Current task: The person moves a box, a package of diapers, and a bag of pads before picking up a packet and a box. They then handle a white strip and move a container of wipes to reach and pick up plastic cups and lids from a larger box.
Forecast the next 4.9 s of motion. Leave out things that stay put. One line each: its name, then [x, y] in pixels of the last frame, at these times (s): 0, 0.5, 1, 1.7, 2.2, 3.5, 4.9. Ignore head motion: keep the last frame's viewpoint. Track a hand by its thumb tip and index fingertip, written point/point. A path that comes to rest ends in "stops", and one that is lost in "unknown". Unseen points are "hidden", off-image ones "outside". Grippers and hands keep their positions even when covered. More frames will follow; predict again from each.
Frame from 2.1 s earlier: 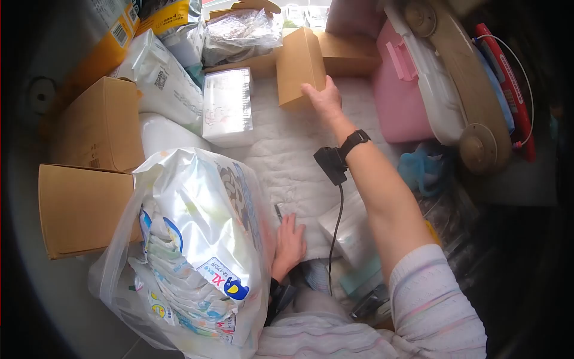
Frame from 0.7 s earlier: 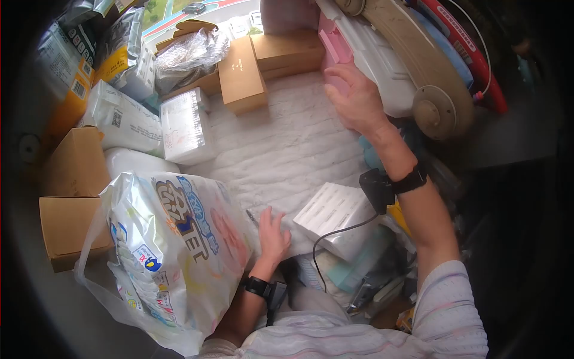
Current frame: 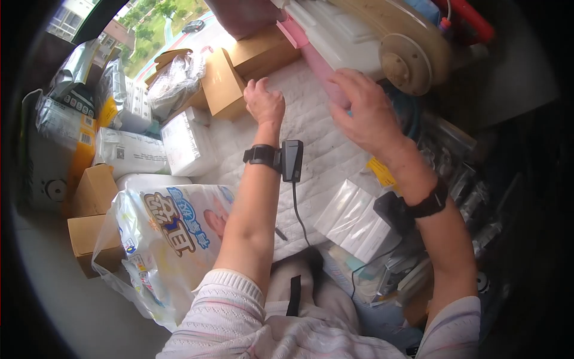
clear plastic bag of lids: [174, 81] [174, 81] [174, 81] [174, 81] [164, 83] [170, 84] [280, 71]
left hand: [272, 91]/[266, 80] [232, 72]/[227, 58] [251, 103]/[231, 77] [221, 57]/[216, 46] [190, 75]/[192, 60] [203, 73]/[199, 54] [278, 77]/[273, 70]
right hand: [335, 104]/[334, 81] [329, 69]/[319, 52] [328, 70]/[319, 52] stops

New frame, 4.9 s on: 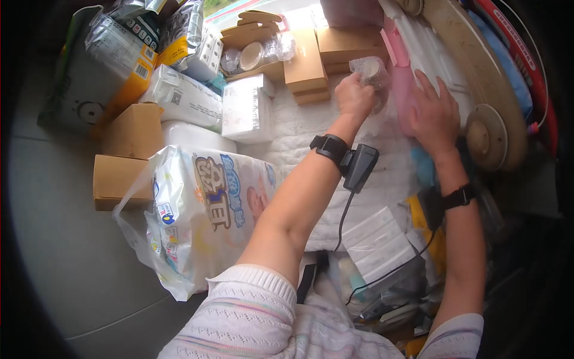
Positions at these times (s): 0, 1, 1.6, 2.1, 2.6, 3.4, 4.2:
clear plastic bag of lids: [370, 81] [257, 33] [260, 36] [260, 39] [259, 39] [242, 28] [360, 100]
left hand: [368, 87]/[365, 76] [254, 35]/[254, 34] [270, 42]/[253, 28] [264, 39]/[252, 30] [250, 53]/[247, 37] [224, 28]/[222, 26] [325, 83]/[328, 79]

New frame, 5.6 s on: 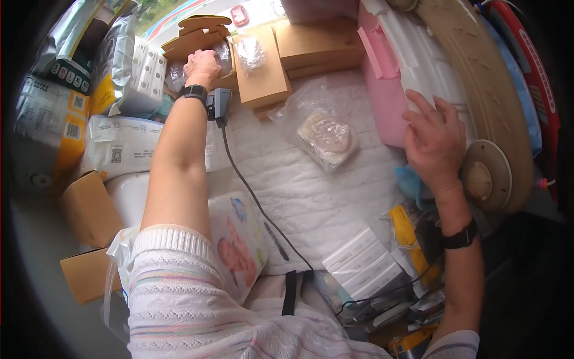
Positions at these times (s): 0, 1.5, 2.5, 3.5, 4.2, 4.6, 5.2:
wrapped stack of small clear cups: [250, 52] [221, 62] [226, 54] [221, 51] [265, 59] stops
left hand: [217, 71]/[215, 60] [220, 69]/[210, 67] [232, 77]/[223, 58] [232, 71]/[222, 63] [246, 50]/[229, 38] [210, 73]/[203, 69] [190, 65]/[183, 66]

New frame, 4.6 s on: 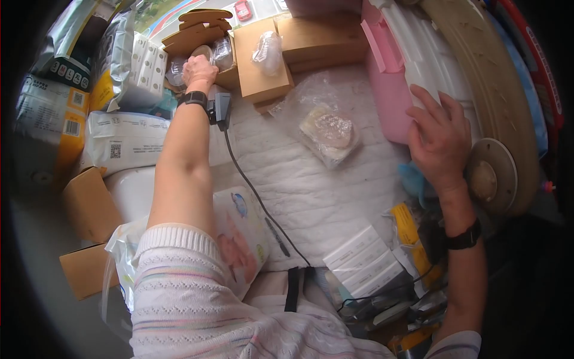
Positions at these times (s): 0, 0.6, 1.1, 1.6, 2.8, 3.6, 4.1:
round paper bowl with lid: [202, 57] [195, 59] [311, 25] [363, 95] [352, 97] [359, 94] [305, 55]
left hand: [211, 67]/[204, 63] [190, 59]/[183, 61] [313, 41]/[298, 36] [362, 102]/[354, 93] [190, 76]/[191, 71] [355, 99]/[352, 90] [286, 53]/[293, 53]

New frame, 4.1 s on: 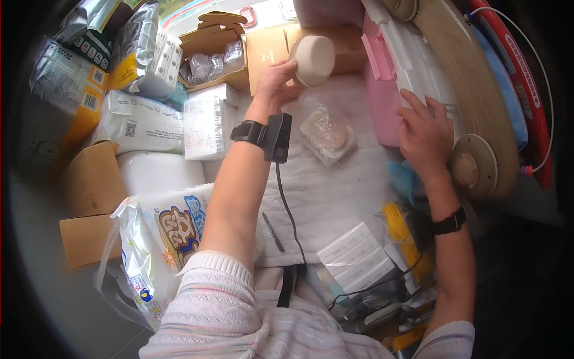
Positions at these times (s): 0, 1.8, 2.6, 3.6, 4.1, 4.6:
clear plastic bag of lids: [324, 132] [324, 132] [324, 132] [324, 132] [327, 128] [339, 119]
round paper bowl with lid: [313, 60] [218, 53] [213, 53] [218, 58] stops
left hand: [295, 59]/[300, 59] [225, 61]/[213, 38] [224, 60]/[218, 39] [202, 66]/[199, 65] [331, 133]/[321, 132] [335, 130]/[332, 124]

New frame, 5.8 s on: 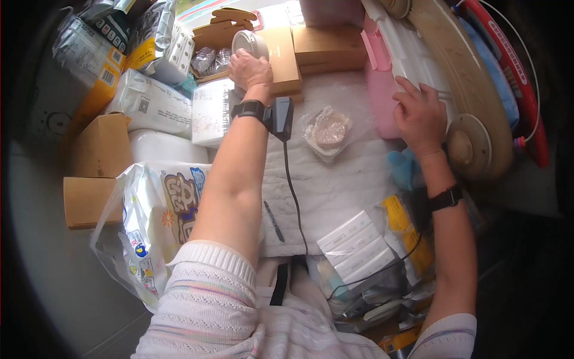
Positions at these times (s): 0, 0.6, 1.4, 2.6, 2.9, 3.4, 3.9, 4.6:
round paper bowl with lid: [250, 48] [288, 139] [299, 120] stops
wrapped stack of small clear cups: [222, 59] [222, 59] hidden [231, 57] [229, 59] [227, 61] [229, 55] [275, 36]
left hand: [261, 61]/[246, 56] [302, 153]/[291, 141] [256, 45]/[255, 45] [222, 58]/[223, 54] [218, 61]/[223, 58] [221, 51]/[227, 48] [221, 54]/[229, 46] [278, 27]/[274, 29]
right hand: [404, 107]/[400, 99] [402, 109]/[397, 101] [348, 138]/[360, 117] [353, 146]/[367, 115] stops

